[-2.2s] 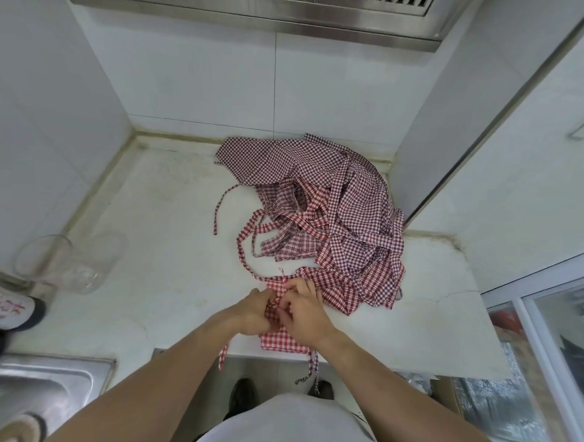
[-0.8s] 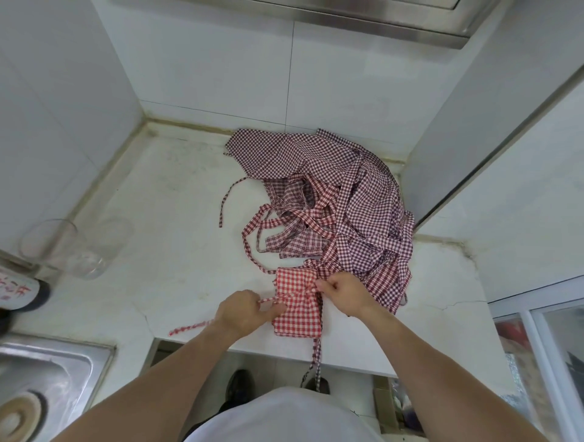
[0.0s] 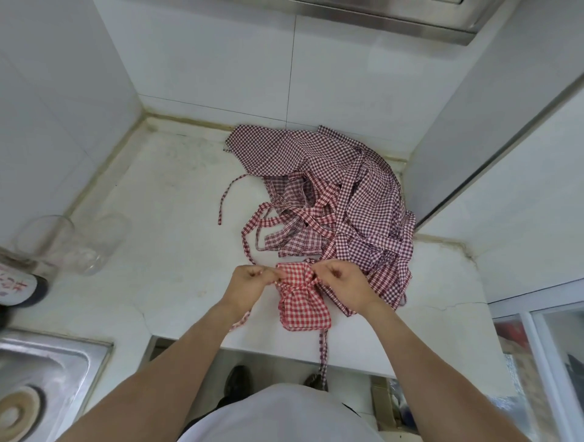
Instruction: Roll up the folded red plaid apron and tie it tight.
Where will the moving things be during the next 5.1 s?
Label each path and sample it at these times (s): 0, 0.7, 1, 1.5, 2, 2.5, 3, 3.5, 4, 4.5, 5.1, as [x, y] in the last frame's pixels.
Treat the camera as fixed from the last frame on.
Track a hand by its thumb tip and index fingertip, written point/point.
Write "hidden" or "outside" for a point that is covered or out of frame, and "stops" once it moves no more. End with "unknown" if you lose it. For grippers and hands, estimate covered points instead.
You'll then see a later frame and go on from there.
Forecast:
rolled bright red plaid apron: [301, 297] [289, 321] [291, 334] [290, 335] [304, 342] [303, 337] [303, 332] [295, 335] [297, 332] [290, 330] [287, 317]
left hand: [273, 277]/[279, 285] [292, 290]/[296, 302] [308, 303]/[299, 322] [296, 301]/[289, 315] [301, 304]/[296, 305] [301, 295]/[306, 315] [294, 293]/[301, 304] [293, 301]/[292, 302] [296, 304]/[299, 301] [293, 289]/[288, 294] [280, 278]/[276, 288]
right hand: [316, 267]/[322, 284] [304, 284]/[306, 296] [303, 296]/[302, 294] [293, 314]/[296, 308] [305, 307]/[307, 310] [299, 293]/[299, 295] [302, 302]/[301, 299] [283, 314]/[291, 306] [296, 308]/[302, 312] [290, 316]/[296, 306] [295, 305]/[305, 325]

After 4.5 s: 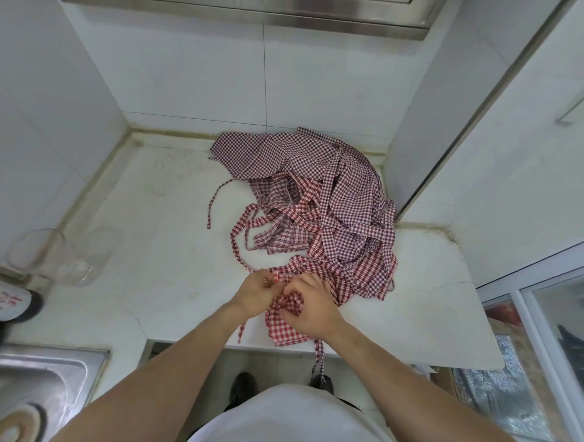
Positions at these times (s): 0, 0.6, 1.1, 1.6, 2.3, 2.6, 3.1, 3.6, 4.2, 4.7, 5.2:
rolled bright red plaid apron: [281, 321] [278, 309] [286, 304] [269, 291] [305, 266] [375, 199] outside outside outside outside outside
left hand: [282, 282]/[277, 287] [269, 273]/[266, 283] [258, 266]/[259, 277] [246, 239]/[252, 245] [291, 207]/[292, 216] [364, 152]/[360, 166] outside outside outside outside outside
right hand: [280, 306]/[286, 297] [284, 296]/[294, 314] [298, 302]/[317, 317] [295, 258]/[300, 281] [333, 241]/[331, 273] [392, 205]/[377, 216] outside outside outside outside outside

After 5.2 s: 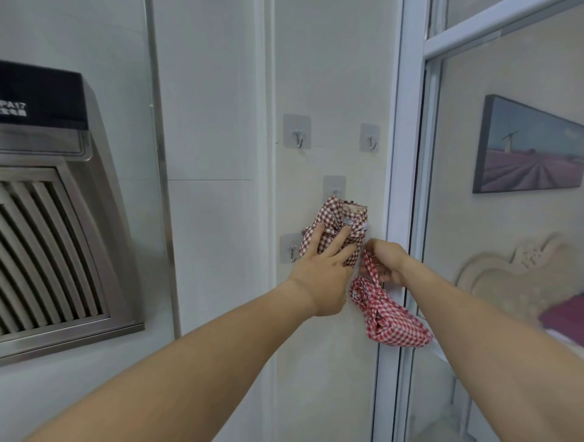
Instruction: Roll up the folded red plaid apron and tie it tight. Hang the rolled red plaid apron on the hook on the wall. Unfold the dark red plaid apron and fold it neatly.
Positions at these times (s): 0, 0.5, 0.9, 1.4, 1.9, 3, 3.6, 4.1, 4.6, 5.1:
rolled bright red plaid apron: [388, 316] [390, 329] [357, 318] stops
left hand: [347, 284]/[349, 266] [351, 293]/[347, 291] [311, 315]/[316, 314] outside outside outside outside outside outside outside
right hand: [365, 249]/[360, 257] [359, 313]/[373, 290] [403, 292]/[397, 279] outside outside outside outside outside outside outside

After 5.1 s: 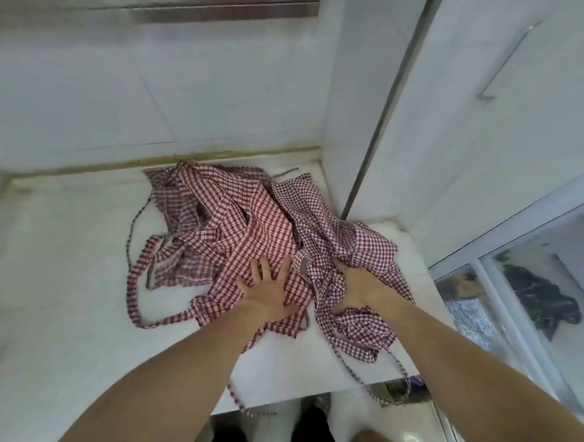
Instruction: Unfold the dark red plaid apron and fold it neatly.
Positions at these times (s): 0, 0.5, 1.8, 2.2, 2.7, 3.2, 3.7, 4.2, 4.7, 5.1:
dark red plaid apron with black zipper: [342, 260] [325, 246] [174, 242] [216, 189] [352, 221] [358, 222] [288, 219] [251, 144] [203, 263] [203, 259]
crumpled red plaid apron with wide straps: [228, 242] [89, 220] hidden hidden hidden hidden hidden hidden hidden hidden
left hand: [302, 306]/[286, 254] [191, 273]/[175, 235] [146, 181]/[136, 176] [68, 114]/[78, 129] outside [269, 142]/[261, 151] [115, 83]/[101, 74] outside outside outside
right hand: [330, 318]/[336, 256] [306, 300]/[321, 244] [239, 236]/[246, 225] outside outside outside outside outside outside outside

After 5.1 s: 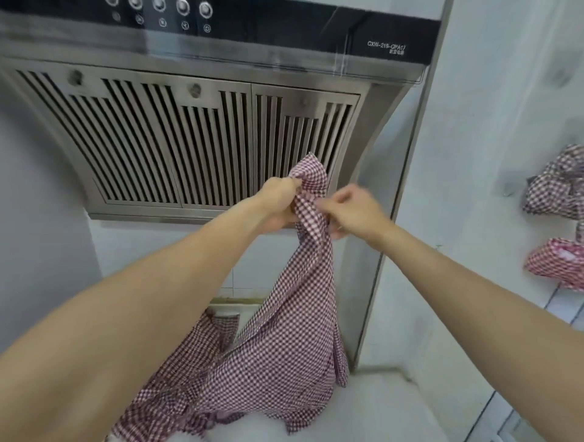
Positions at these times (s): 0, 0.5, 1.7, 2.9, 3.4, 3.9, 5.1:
dark red plaid apron with black zipper: [287, 333] [294, 286] [294, 310] [289, 240] [283, 349] outside [303, 405]
left hand: [300, 187]/[310, 192] [264, 138]/[271, 143] [220, 200]/[229, 198] [182, 167]/[190, 166] [199, 316]/[202, 324] [188, 421]/[188, 419] [194, 403]/[195, 413]
right hand: [318, 202]/[333, 204] [322, 221]/[311, 225] [380, 257]/[374, 241] [389, 180]/[385, 177] [356, 332]/[370, 349] outside/[390, 440] outside

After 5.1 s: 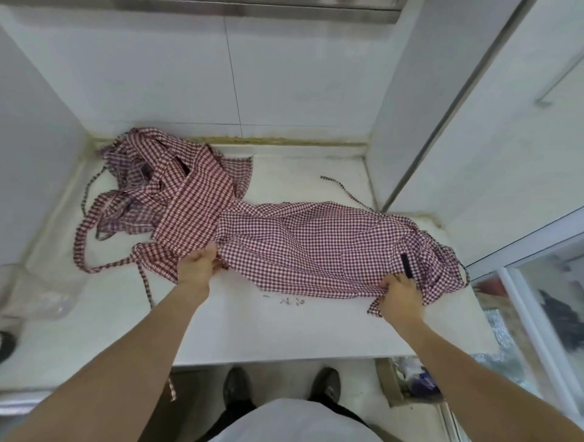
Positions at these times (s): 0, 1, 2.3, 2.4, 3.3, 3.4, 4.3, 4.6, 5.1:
dark red plaid apron with black zipper: [328, 251] [300, 257] [331, 280] [330, 284] [348, 303] [341, 304] [332, 300] [331, 298] [327, 299]
left hand: [216, 248]/[218, 257] [274, 283]/[252, 268] [286, 316]/[267, 292] [265, 312]/[237, 291] [267, 323]/[266, 319] [261, 317]/[259, 310] [241, 240]/[233, 229] [257, 226]/[251, 219] [239, 222]/[249, 225]
right hand: [384, 299]/[381, 285] [395, 305]/[432, 284] [326, 322]/[328, 286] [336, 330]/[338, 292] [330, 321]/[347, 289] [330, 322]/[347, 289] [333, 321]/[345, 280] [289, 246]/[299, 232] [265, 233]/[262, 227]

